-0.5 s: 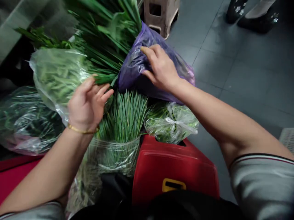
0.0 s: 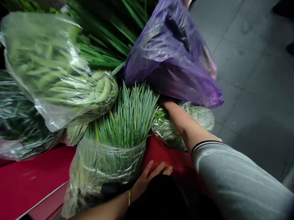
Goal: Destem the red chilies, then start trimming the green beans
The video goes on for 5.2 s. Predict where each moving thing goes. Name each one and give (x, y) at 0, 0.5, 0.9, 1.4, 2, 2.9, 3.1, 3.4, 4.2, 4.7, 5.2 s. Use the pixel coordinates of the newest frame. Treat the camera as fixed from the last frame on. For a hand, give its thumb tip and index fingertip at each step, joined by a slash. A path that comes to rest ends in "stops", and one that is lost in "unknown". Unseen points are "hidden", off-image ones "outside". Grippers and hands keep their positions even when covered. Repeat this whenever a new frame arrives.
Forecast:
knotted clear bag of green chilies: (184, 125) (184, 125) (182, 128) (230, 149) hidden hidden hidden hidden hidden hidden hidden
single long green chili: hidden hidden (189, 127) outside hidden hidden hidden hidden hidden hidden hidden
left hand: (163, 183)/(173, 178) (176, 143)/(172, 122) (174, 123)/(176, 120) (270, 111)/(263, 106) unknown

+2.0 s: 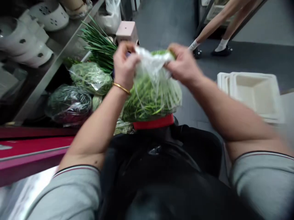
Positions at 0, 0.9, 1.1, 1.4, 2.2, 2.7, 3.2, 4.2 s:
knotted clear bag of green chilies: (152, 90) (151, 123) (152, 123) (151, 122) (154, 120) (152, 118) (144, 124) (149, 118)
single long green chili: (163, 53) (175, 104) (170, 104) (163, 103) (163, 102) (137, 112) (142, 123) (150, 112)
left hand: (140, 62)/(139, 59) (136, 119)/(136, 116) (141, 117)/(138, 110) (144, 118)/(138, 110) (155, 112)/(153, 109) (135, 105)/(140, 106) (146, 130)/(149, 130) (156, 115)/(152, 112)
right hand: (161, 64)/(162, 69) (176, 115)/(172, 114) unknown

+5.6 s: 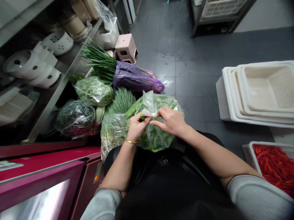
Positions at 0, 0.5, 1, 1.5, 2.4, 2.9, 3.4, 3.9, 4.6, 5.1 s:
knotted clear bag of green chilies: (156, 123) (154, 124) (155, 123) (156, 121) (155, 122) (154, 122) (155, 122) (153, 122) (152, 121) (149, 122)
single long green chili: (142, 117) (147, 114) (146, 118) (141, 115) (142, 121) (141, 119) (142, 120) (135, 116) (139, 114) (139, 113)
left hand: (150, 117)/(150, 117) (156, 119)/(156, 115) (156, 118)/(157, 116) (153, 115)/(152, 114) (150, 117)/(152, 116) (148, 115)/(149, 116) (147, 115)/(148, 116) (144, 114)/(144, 116) (148, 114)/(146, 113) (147, 114)/(145, 116)
right hand: (154, 117)/(159, 116) (153, 120)/(154, 112) (164, 111)/(161, 115) (160, 115)/(161, 114) (154, 117)/(155, 119) (152, 115)/(152, 117) (153, 114)/(154, 116) (149, 118)/(153, 121) (152, 116)/(155, 120) (154, 113)/(151, 107)

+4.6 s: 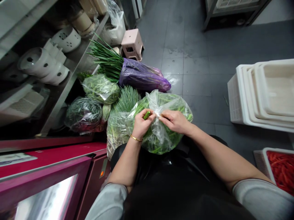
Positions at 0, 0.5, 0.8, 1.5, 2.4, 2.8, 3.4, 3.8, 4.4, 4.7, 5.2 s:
knotted clear bag of green chilies: (160, 123) (157, 124) (156, 124) (155, 124) (160, 127) (161, 132) (160, 134) (161, 124) (163, 127) stops
single long green chili: (146, 116) (146, 114) (145, 112) (143, 112) (141, 107) (142, 107) (152, 112) (132, 115) (152, 106) (152, 107) (146, 107)
left hand: (156, 116)/(154, 114) (155, 116)/(153, 117) (155, 115)/(152, 117) (150, 111)/(148, 114) (151, 111)/(147, 112) (150, 112)/(150, 111) (160, 118)/(156, 115) (143, 118)/(143, 114) (160, 110)/(159, 106) (158, 111)/(159, 109) (152, 111)/(153, 109)
right hand: (160, 118)/(163, 122) (162, 115)/(160, 108) (156, 115)/(158, 115) (153, 114)/(154, 113) (153, 114)/(156, 112) (152, 119)/(158, 121) (176, 85)/(169, 82) (164, 104)/(163, 103) (165, 104)/(163, 100) (161, 105)/(161, 105) (164, 102)/(160, 91)

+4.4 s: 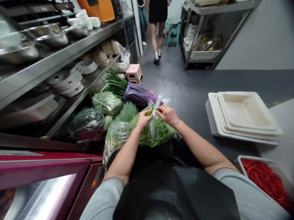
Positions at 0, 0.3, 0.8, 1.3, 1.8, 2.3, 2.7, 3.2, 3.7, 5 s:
knotted clear bag of green chilies: (156, 128) (155, 128) (155, 127) (157, 123) (159, 121) (160, 120) (161, 120) (160, 123) (160, 120) (158, 121)
single long green chili: (148, 113) (148, 114) (144, 114) (143, 113) (141, 110) (145, 110) (142, 110) (142, 115) (147, 113) (139, 112)
left hand: (154, 116)/(153, 114) (152, 116)/(153, 116) (148, 117)/(149, 116) (151, 114)/(149, 114) (148, 112)/(147, 114) (153, 113)/(152, 113) (150, 111)/(147, 113) (150, 113)/(147, 115) (148, 114)/(149, 112) (144, 113)/(143, 115)
right hand: (157, 112)/(156, 110) (154, 113)/(154, 113) (156, 111)/(154, 103) (155, 90)/(154, 87) (149, 112)/(150, 112) (155, 104)/(155, 107) (153, 109)/(152, 110) (151, 113)/(151, 113) (150, 115)/(150, 115) (152, 112)/(150, 112)

